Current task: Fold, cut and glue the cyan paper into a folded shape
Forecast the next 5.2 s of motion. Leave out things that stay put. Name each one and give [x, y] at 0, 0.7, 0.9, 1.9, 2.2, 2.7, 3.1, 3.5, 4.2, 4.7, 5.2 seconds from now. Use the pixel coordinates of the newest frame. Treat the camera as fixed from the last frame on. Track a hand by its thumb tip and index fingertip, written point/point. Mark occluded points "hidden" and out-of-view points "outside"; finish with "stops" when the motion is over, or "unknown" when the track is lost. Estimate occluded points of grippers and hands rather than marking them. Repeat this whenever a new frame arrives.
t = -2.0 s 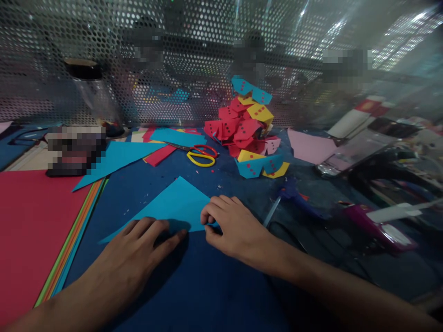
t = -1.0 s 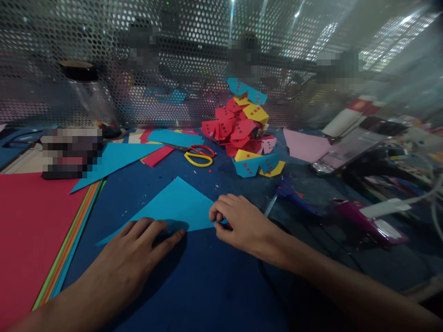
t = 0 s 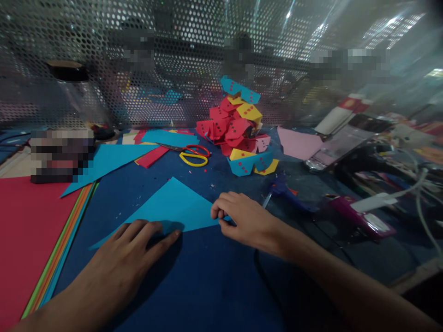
left hand: [142, 249]/[181, 235] [143, 247]/[180, 234] [143, 249]/[180, 235] [144, 248]/[180, 235] [143, 249]/[180, 235] [144, 248]/[180, 234] [152, 242]/[181, 232] [160, 231]/[167, 237] [161, 228]/[166, 233] [150, 229]/[156, 231] [137, 231]/[141, 239]
right hand: [226, 221]/[217, 221] [229, 221]/[219, 220] [230, 220]/[219, 221] [234, 218]/[221, 220] [238, 215]/[222, 219] [241, 215]/[223, 217] [215, 211]/[209, 213] [176, 225]/[178, 223] [179, 228]/[180, 227] [176, 228]/[177, 229] [176, 228]/[178, 229]

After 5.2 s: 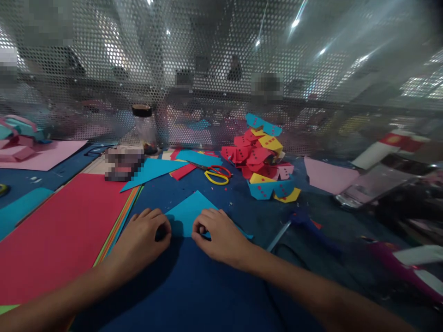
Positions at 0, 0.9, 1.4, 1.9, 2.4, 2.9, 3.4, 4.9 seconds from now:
left hand: [165, 229]/[167, 236] [152, 229]/[151, 236] [143, 229]/[140, 234] [132, 230]/[130, 234] [155, 226]/[151, 229] [150, 229]/[151, 232] [153, 229]/[157, 231] [164, 231]/[167, 234]

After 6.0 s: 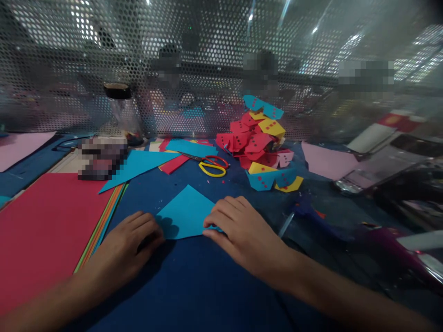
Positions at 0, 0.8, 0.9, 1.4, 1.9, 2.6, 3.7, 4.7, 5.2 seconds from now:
left hand: [162, 235]/[159, 244] [163, 234]/[158, 243] [163, 234]/[159, 243] [164, 235]/[158, 242] [181, 234]/[182, 241] [178, 232]/[178, 239] [184, 232]/[186, 239] [162, 238]/[162, 244] [148, 238]/[149, 243]
right hand: [202, 232]/[205, 230] [206, 234]/[208, 237] [206, 234]/[209, 237] [206, 232]/[210, 237] stops

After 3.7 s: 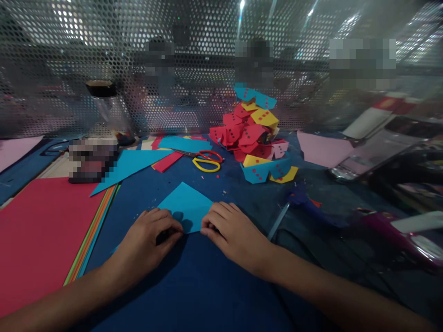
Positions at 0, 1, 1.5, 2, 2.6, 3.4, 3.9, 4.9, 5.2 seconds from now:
left hand: [179, 229]/[181, 236] [156, 236]/[157, 242] [142, 237]/[144, 243] [135, 239]/[138, 245] [131, 237]/[131, 246] stops
right hand: [202, 229]/[205, 231] [204, 228]/[207, 231] [206, 227]/[208, 231] [210, 225]/[212, 230] [215, 222]/[217, 229] [222, 223]/[223, 229] [227, 220]/[230, 228] [230, 218]/[235, 226] [231, 217]/[235, 226]

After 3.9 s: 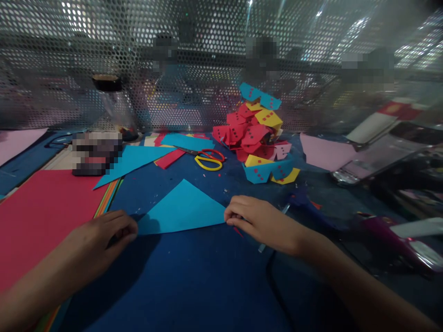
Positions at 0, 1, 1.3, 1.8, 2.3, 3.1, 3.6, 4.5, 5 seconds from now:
left hand: [134, 232]/[133, 239] [134, 230]/[131, 238] [135, 229]/[131, 239] [134, 230]/[130, 239] [134, 230]/[132, 238] [134, 229]/[133, 238] [133, 228]/[131, 238] [162, 226]/[160, 233] [161, 224]/[159, 230]
right hand: [227, 218]/[230, 226] [231, 216]/[235, 225] [231, 216]/[235, 224] [232, 216]/[237, 224] [235, 215]/[237, 223] [217, 225]/[217, 220] [185, 232]/[186, 229] [185, 225]/[189, 229] [186, 224]/[189, 227]

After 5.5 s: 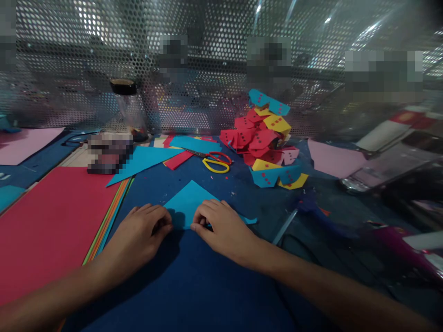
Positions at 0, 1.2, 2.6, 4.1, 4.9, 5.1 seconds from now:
left hand: [168, 222]/[167, 230] [168, 235]/[186, 234] [165, 237]/[188, 233] stops
right hand: [194, 224]/[197, 227] [195, 223]/[198, 227] [209, 225]/[216, 228] [231, 223]/[237, 228] [241, 222]/[243, 226] [241, 223]/[243, 226]

